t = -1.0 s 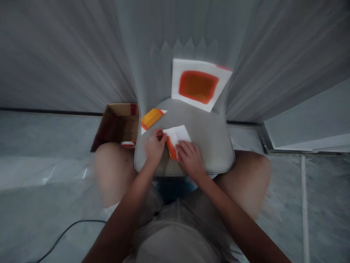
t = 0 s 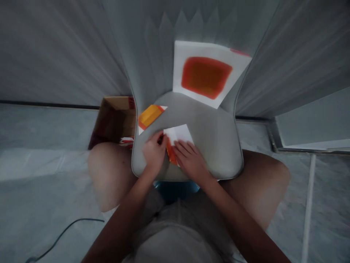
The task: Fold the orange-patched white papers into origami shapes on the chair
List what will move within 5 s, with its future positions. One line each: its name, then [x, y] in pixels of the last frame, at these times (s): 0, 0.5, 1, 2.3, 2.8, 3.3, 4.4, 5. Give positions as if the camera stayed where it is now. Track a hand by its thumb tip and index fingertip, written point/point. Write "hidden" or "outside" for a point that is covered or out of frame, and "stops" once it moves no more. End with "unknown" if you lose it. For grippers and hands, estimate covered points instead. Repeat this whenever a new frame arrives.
white paper with orange patch, partly folded: [178, 142] [178, 142] [178, 142] [178, 141] [177, 142] [180, 147] [186, 148] [182, 151]
left hand: [165, 135]/[165, 132] [166, 130]/[166, 129] [166, 134]/[161, 128] [164, 129]/[165, 129] [182, 179]/[184, 163] [177, 179]/[180, 163] [179, 184]/[180, 168] [181, 185]/[182, 168]
right hand: [177, 156]/[170, 147] [176, 156]/[171, 147] [177, 156]/[171, 147] [175, 154]/[170, 147] [178, 155]/[173, 145] [194, 160]/[192, 152] [173, 162]/[167, 151] [180, 148]/[174, 140]

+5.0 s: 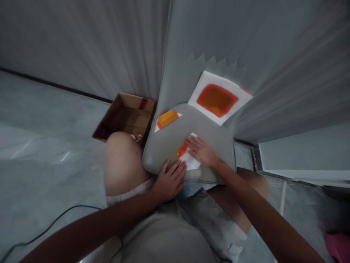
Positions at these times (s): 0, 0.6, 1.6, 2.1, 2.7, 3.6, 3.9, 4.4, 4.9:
white paper with orange patch, partly folded: [189, 153] [187, 153] [188, 157] [188, 159] [190, 160] [192, 154] stops
left hand: [184, 183]/[188, 168] [175, 169]/[181, 162] [189, 146]/[188, 142] [191, 147]/[189, 143] [193, 146]/[194, 146] [194, 137]/[193, 138] [194, 138]/[194, 136] [195, 139]/[200, 140] [195, 144]/[199, 145]
right hand: [188, 151]/[183, 142] [195, 140]/[195, 132] [196, 144]/[192, 143] [199, 145]/[195, 144] [200, 148]/[195, 148] [197, 149]/[194, 146] [198, 148]/[195, 145] [201, 146]/[197, 142] [202, 142]/[200, 140]

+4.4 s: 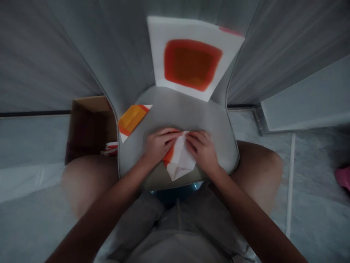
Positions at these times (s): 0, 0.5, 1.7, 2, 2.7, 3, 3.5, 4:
white paper with orange patch, partly folded: [179, 155] [180, 156] [185, 155] [183, 155] [184, 150] [183, 153] [186, 153] [184, 147]
left hand: [176, 136]/[183, 134] [179, 141]/[184, 139] [185, 135]/[179, 139] [182, 135]/[181, 135] [180, 132]/[179, 137] [181, 135]/[178, 140] [180, 139]/[181, 142] [182, 131]/[181, 135]
right hand: [187, 141]/[182, 136] [187, 135]/[185, 132] [184, 135]/[186, 134] [183, 133]/[183, 135] [179, 129]/[179, 132] [180, 131]/[180, 134] [183, 133]/[183, 135] [180, 127]/[182, 131]

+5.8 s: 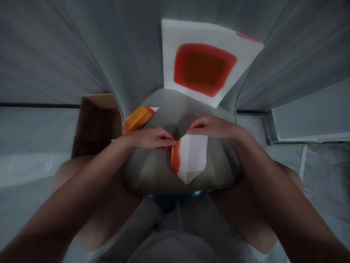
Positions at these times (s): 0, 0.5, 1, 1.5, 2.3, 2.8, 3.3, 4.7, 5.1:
white paper with orange patch, partly folded: [189, 156] [189, 142] [186, 141] [180, 142] [184, 147] [185, 149] [184, 148] [188, 154] [188, 153]
left hand: [181, 146]/[178, 149] [185, 127]/[184, 129] [184, 117]/[183, 122] [183, 118]/[183, 120] [183, 123]/[182, 132] [185, 125]/[181, 134] [182, 124]/[180, 132] [185, 131]/[185, 134] [185, 130]/[183, 135]
right hand: [186, 132]/[187, 136] [196, 117]/[193, 114] [194, 130]/[186, 124] [189, 133]/[180, 128] [186, 124]/[188, 127] [184, 125]/[184, 129] [184, 124]/[185, 129] [184, 128]/[186, 132] [183, 128]/[188, 134]

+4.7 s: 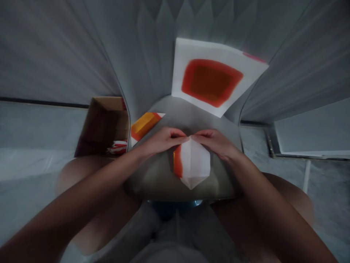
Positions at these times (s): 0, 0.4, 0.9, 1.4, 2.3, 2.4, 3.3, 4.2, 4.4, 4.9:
white paper with orange patch, partly folded: [191, 161] [192, 160] [190, 161] [188, 157] [191, 159] [192, 160] [187, 167] [192, 156] [192, 157] [191, 154]
left hand: [190, 138]/[189, 141] [191, 137]/[188, 142] [190, 137]/[187, 141] [189, 134]/[188, 139] [191, 138]/[190, 138] [191, 138]/[191, 135] [191, 147]/[187, 148] [192, 135]/[189, 140] [191, 135]/[189, 140] [191, 132]/[187, 137]
right hand: [190, 136]/[191, 140] [189, 135]/[192, 142] [190, 136]/[190, 141] [191, 138]/[195, 145] [191, 138]/[195, 146] [191, 139]/[195, 145] [189, 139]/[188, 143] [193, 136]/[193, 140] [192, 136]/[192, 140] [196, 136]/[200, 145]

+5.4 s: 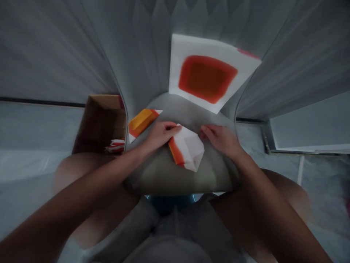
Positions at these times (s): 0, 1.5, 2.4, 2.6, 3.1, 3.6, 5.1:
white paper with orange patch, partly folded: [186, 148] [170, 177] [172, 179] [170, 178] [173, 174] [173, 169] [183, 156]
left hand: [183, 126]/[180, 131] [156, 192]/[159, 177] [158, 194]/[162, 180] [158, 193]/[162, 180] [155, 184]/[161, 178] [157, 171]/[157, 163] [174, 157]/[175, 155]
right hand: [201, 126]/[203, 138] [182, 191]/[181, 174] [186, 195]/[183, 184] [185, 196]/[182, 184] [193, 184]/[187, 178] [191, 171]/[189, 165] [200, 149]/[198, 144]

